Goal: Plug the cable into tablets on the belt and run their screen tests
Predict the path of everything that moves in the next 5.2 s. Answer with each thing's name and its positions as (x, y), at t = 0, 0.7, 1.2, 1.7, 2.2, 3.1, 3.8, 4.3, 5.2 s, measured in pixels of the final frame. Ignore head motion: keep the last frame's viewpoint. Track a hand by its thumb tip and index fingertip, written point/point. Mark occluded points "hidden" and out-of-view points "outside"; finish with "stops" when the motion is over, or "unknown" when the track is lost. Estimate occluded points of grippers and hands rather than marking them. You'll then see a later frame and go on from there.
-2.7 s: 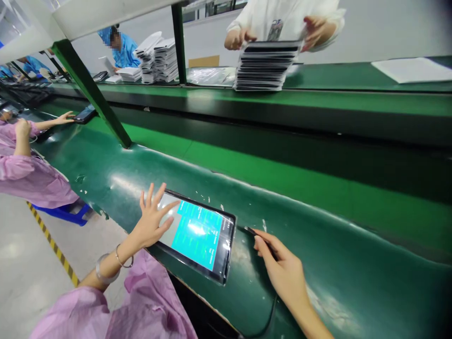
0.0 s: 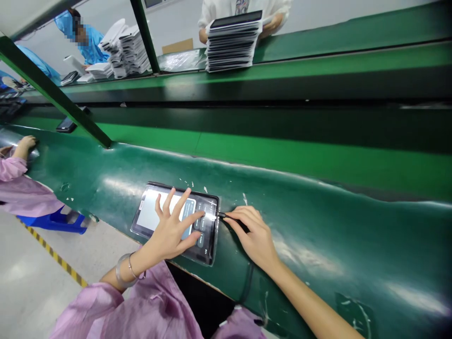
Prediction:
black cable with plug: (222, 215) (222, 216) (222, 215) (222, 215) (222, 215) (230, 217) (237, 220) (223, 215) (222, 215)
left hand: (197, 229)/(203, 215) (192, 248)/(202, 242) (194, 229)/(202, 220) (202, 220)/(206, 212) (212, 225)/(210, 208) (223, 220)/(230, 192) (225, 221)/(235, 195) (230, 223)/(231, 191) (197, 196)/(198, 196)

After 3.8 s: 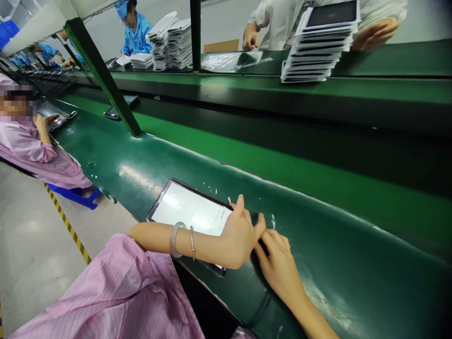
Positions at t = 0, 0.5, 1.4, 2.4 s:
black cable with plug: (260, 241) (245, 232) stops
left hand: (245, 238)/(262, 214) (253, 243)/(260, 209) (221, 204)/(220, 204) (247, 217)/(234, 212)

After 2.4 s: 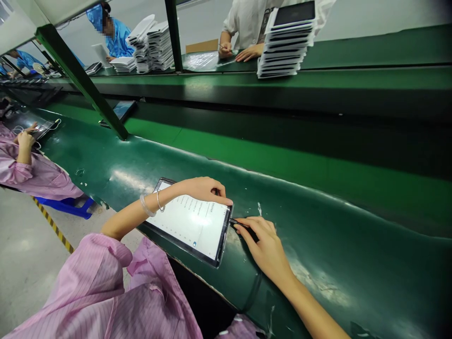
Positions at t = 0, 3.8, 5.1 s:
black tablet: (189, 220) (406, 101) (406, 101)
black tablet: (119, 113) (119, 113) (152, 119)
black cable with plug: (234, 221) hidden (319, 249)
left hand: (234, 207)/(223, 204) (188, 146)/(181, 137) (145, 138)/(137, 138)

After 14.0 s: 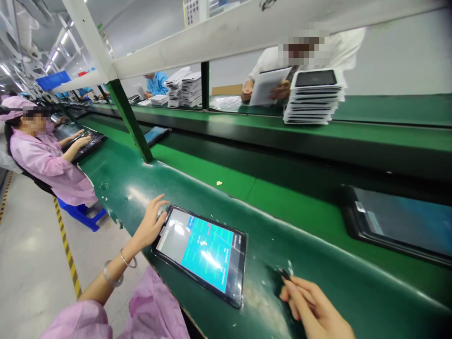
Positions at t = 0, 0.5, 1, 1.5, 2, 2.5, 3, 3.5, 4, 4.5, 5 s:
black cable with plug: (285, 276) (251, 254) (251, 256) (251, 258) (249, 257) (252, 261) stops
left hand: (165, 212)/(169, 205) (163, 224)/(162, 214) (166, 224)/(165, 216) (225, 309)/(242, 286) (215, 277)/(206, 273) (222, 266)/(231, 247) (217, 259)/(224, 247) (210, 255)/(218, 240) (195, 242)/(204, 235) (166, 222)/(163, 208) (164, 218)/(162, 206)
right hand: (286, 284)/(284, 281) (258, 260)/(251, 257) (259, 262)/(250, 255) (253, 266)/(248, 259) (258, 264)/(250, 261) (260, 269)/(254, 266) (261, 271)/(255, 267) (260, 268)/(255, 265) stops

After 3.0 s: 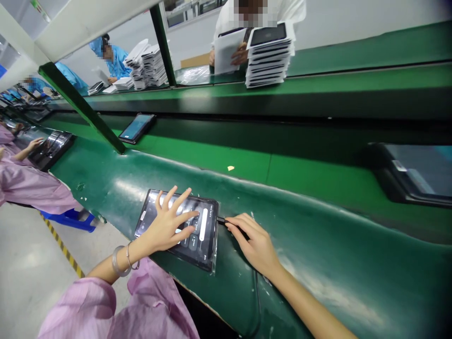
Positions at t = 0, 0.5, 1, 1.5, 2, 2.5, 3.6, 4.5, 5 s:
black tablet: (177, 228) (177, 228) (177, 228) (181, 227) (182, 227) (183, 226) (183, 228) (184, 228) (191, 205)
black cable with plug: (222, 219) (221, 218) (222, 220) (223, 221) (222, 220) (222, 220) (223, 221) (228, 227) hidden
left hand: (192, 225)/(198, 213) (184, 224)/(191, 209) (171, 217)/(180, 208) (146, 206)/(143, 194) (144, 202)/(142, 193) (162, 214)/(144, 187) (144, 203)/(141, 198) (149, 195)/(157, 198) (163, 183)/(167, 188)
right hand: (229, 225)/(224, 223) (227, 222)/(223, 221) (228, 224)/(224, 223) (227, 224)/(225, 224) (227, 224)/(225, 223) (227, 224)/(224, 222) (223, 225)/(221, 221) (233, 234)/(226, 228) unknown

